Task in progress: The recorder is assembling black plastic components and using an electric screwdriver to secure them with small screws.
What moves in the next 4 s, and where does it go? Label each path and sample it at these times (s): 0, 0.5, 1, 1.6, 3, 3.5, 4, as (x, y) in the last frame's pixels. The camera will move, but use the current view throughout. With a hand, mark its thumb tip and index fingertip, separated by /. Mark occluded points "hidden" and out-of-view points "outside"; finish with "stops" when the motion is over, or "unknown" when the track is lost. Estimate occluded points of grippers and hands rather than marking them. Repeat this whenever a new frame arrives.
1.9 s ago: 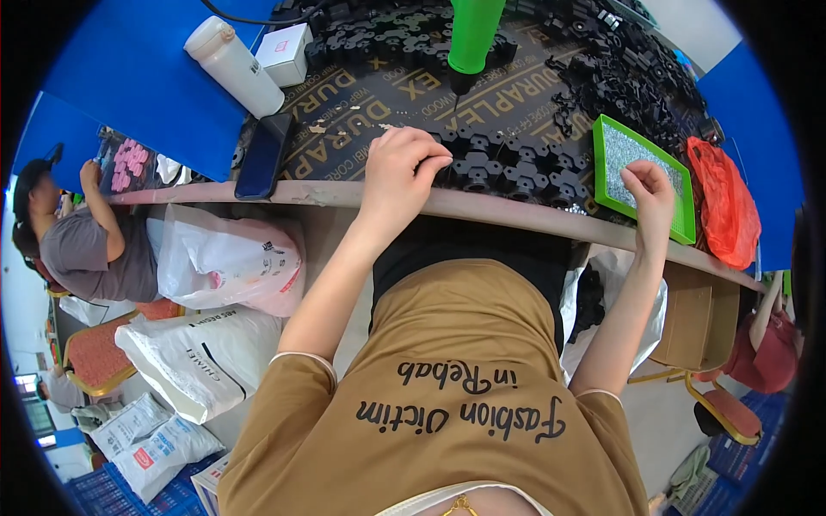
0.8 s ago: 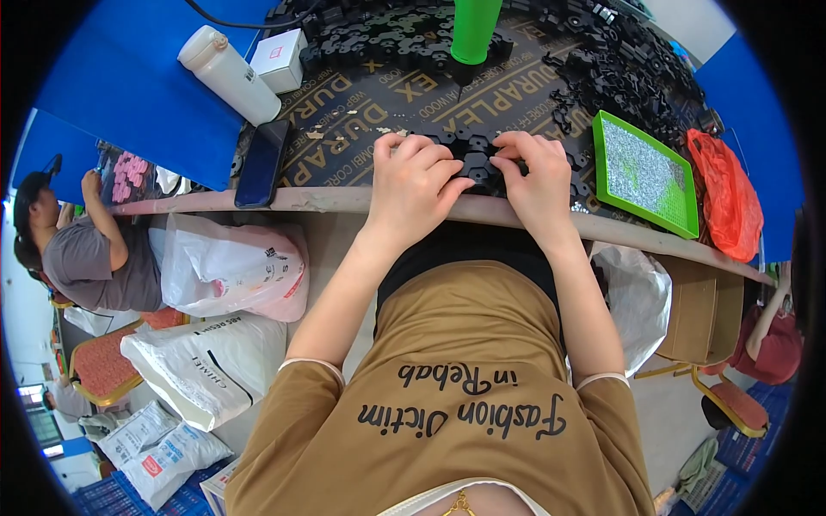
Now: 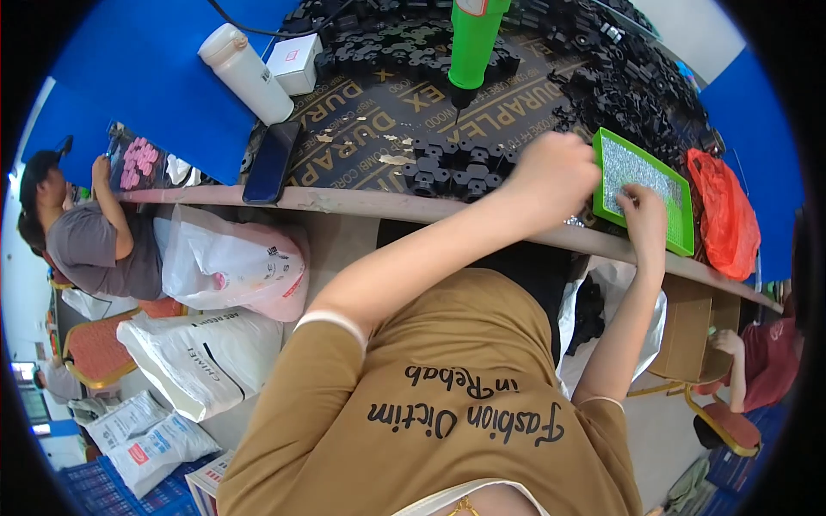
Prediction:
left hand: (577, 190)/(579, 184) (618, 197)/(615, 192) (620, 188)/(617, 184) (433, 143)/(435, 140) (450, 161)/(448, 150) (620, 198)/(617, 195) (617, 186)/(615, 184)
right hand: (623, 194)/(626, 187) (626, 192)/(626, 185) (637, 188)/(635, 183) (640, 184)/(640, 182) (584, 181)/(585, 168) (628, 194)/(627, 185) (635, 189)/(637, 185)

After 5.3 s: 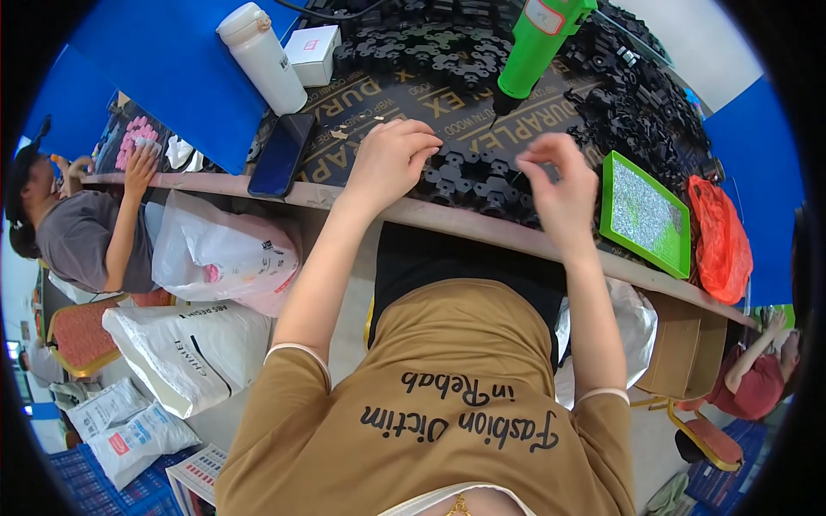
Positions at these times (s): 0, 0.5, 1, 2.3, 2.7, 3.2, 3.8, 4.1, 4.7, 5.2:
green electric screwdriver: (537, 41) (537, 41) (537, 41) (453, 66) (454, 69) (501, 56) (531, 88) (518, 89) (570, 56) (567, 54)
left hand: (433, 149)/(434, 140) (438, 155)/(440, 142) (439, 179)/(421, 150) (447, 205)/(429, 174) (448, 204)/(431, 179) (448, 204)/(437, 170) (445, 206)/(436, 168) (445, 206)/(436, 168) (447, 207)/(437, 171) (452, 154)/(465, 133)
right hand: (526, 164)/(537, 151) (480, 150)/(482, 136) (507, 65)/(540, 30) (409, 73)/(410, 83) (405, 84)/(408, 80) (490, 50)/(448, 34) (541, 94)/(477, 81) (531, 99)/(467, 90) (613, 61)/(520, 39) (647, 85)/(547, 32)

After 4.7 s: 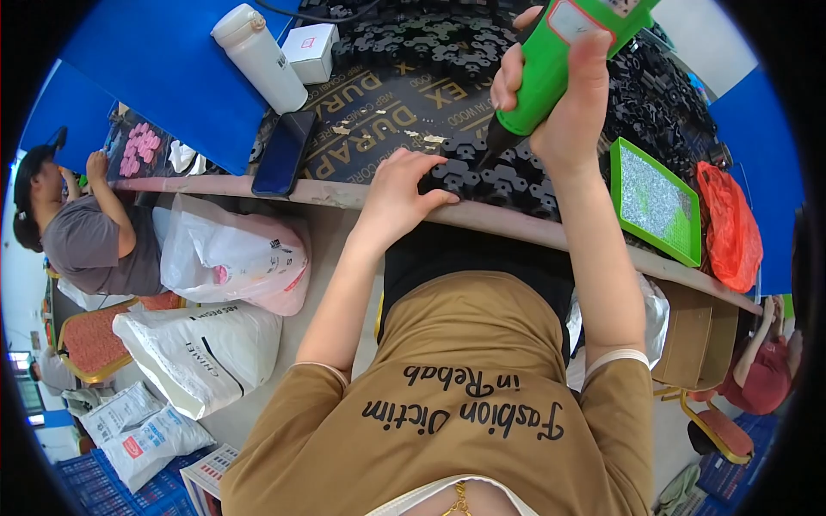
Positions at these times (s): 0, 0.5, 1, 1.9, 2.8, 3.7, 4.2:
green electric screwdriver: (568, 39) (563, 36) (490, 28) (453, 35) (530, 42) (526, 46) (625, 71)
left hand: (452, 199)/(441, 163) (455, 146)/(467, 124) (452, 157)/(468, 139) (453, 155)/(459, 143) (455, 156)/(466, 137) (454, 158)/(463, 138) (484, 181)/(480, 138)
right hand: (613, 42)/(516, 24) (649, 66)/(543, 15) (538, 32)/(460, 18) (458, 22)/(417, 44) (553, 35)/(490, 34) (549, 42)/(484, 41) (658, 81)/(565, 48)

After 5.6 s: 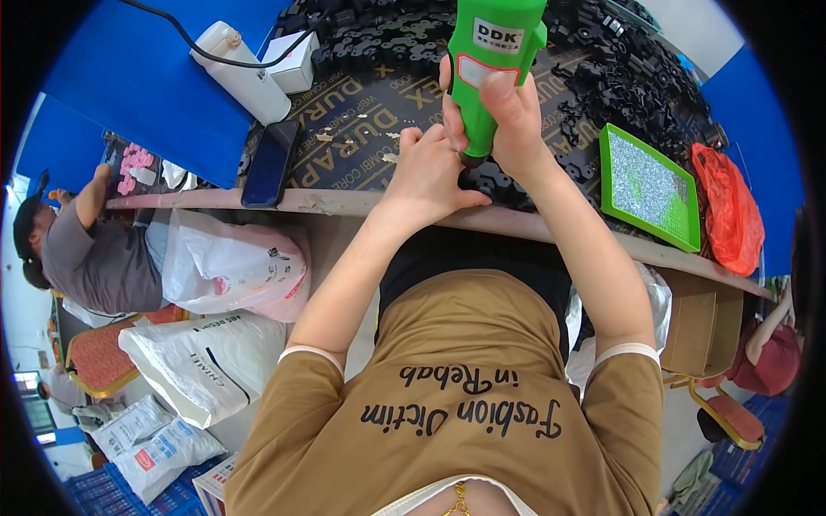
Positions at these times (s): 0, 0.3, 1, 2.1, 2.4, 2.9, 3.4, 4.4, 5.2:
green electric screwdriver: (490, 70) (499, 75) (587, 89) (630, 58) (584, 36) (517, 30) (493, 32) (529, 42) (590, 58)
left hand: (481, 203)/(462, 173) (479, 202)/(464, 174) (475, 204)/(462, 171) (475, 198)/(459, 164) (478, 151)/(488, 119) (472, 164)/(487, 130) (476, 166)/(488, 128) (475, 167)/(467, 142) (473, 163)/(486, 135)
right hand: (499, 79)/(438, 77) (511, 80)/(448, 73) (597, 100)/(529, 76) (664, 85)/(559, 37) (615, 37)/(535, 21) (531, 25)/(475, 25) (507, 22)/(456, 36) (540, 40)/(483, 35) (610, 57)/(542, 44)

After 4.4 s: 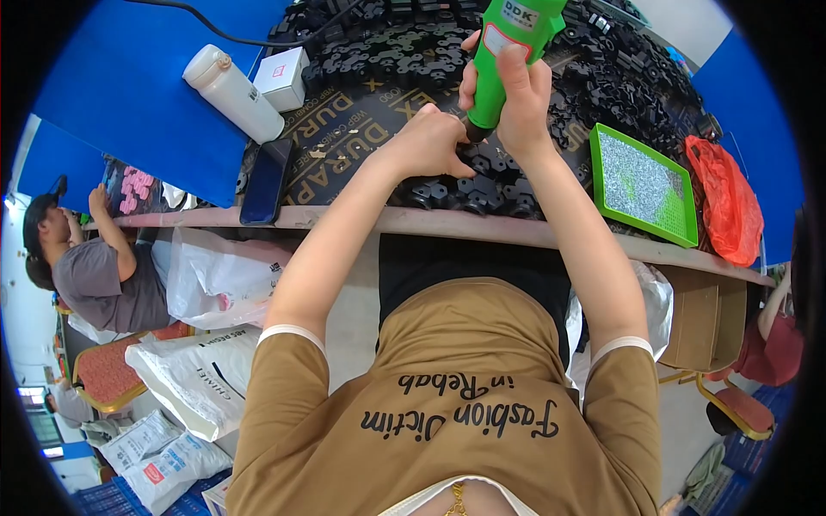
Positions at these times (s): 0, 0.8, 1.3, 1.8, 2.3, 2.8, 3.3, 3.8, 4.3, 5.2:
green electric screwdriver: (507, 49) (570, 60) (547, 68) (553, 68) (542, 61) (660, 99) (706, 244) (724, 251) (717, 250) (600, 100)
black plastic component: hidden hidden hidden hidden hidden hidden (416, 149) (416, 149) (402, 147) (376, 145)
left hand: (467, 176)/(458, 152) (465, 172)/(477, 143) (466, 174)/(475, 143) (466, 174)/(475, 144) (461, 172)/(473, 141) (459, 165)/(466, 133) (542, 292)/(543, 283) (508, 256)/(516, 250) (462, 169)/(465, 138) (517, 218)/(506, 183)
right hand: (516, 47)/(463, 45) (588, 57)/(522, 49) (564, 68)/(504, 62) (569, 67)/(502, 62) (565, 56)/(505, 46) (706, 115)/(598, 65) (757, 284)/(679, 192) (772, 317)/(717, 191) (761, 325)/(706, 195) (611, 122)/(537, 84)

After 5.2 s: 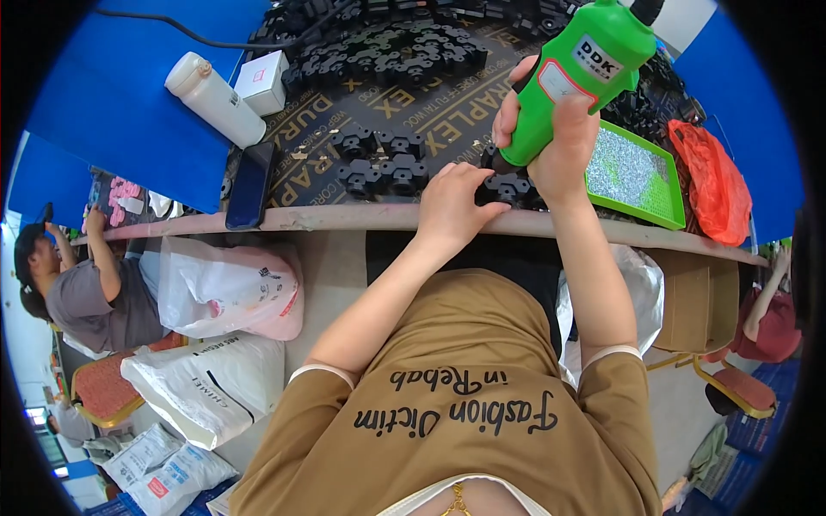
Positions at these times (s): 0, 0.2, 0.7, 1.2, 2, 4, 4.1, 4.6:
green electric screwdriver: (572, 83) (555, 84) (544, 86) (560, 86) (609, 101) (645, 84) (641, 79) (572, 49)
left hand: (500, 208)/(487, 175) (500, 208)/(486, 177) (499, 210)/(483, 182) (501, 209)/(485, 181) (501, 208)/(486, 178) (500, 207)/(485, 175) (501, 206)/(483, 171) (513, 162)/(505, 130)
right hand: (582, 102)/(510, 72) (562, 95)/(499, 76) (553, 95)/(491, 88) (577, 93)/(508, 69) (624, 113)/(560, 84) (677, 106)/(584, 58) (677, 97)/(588, 53) (601, 49)/(528, 34)

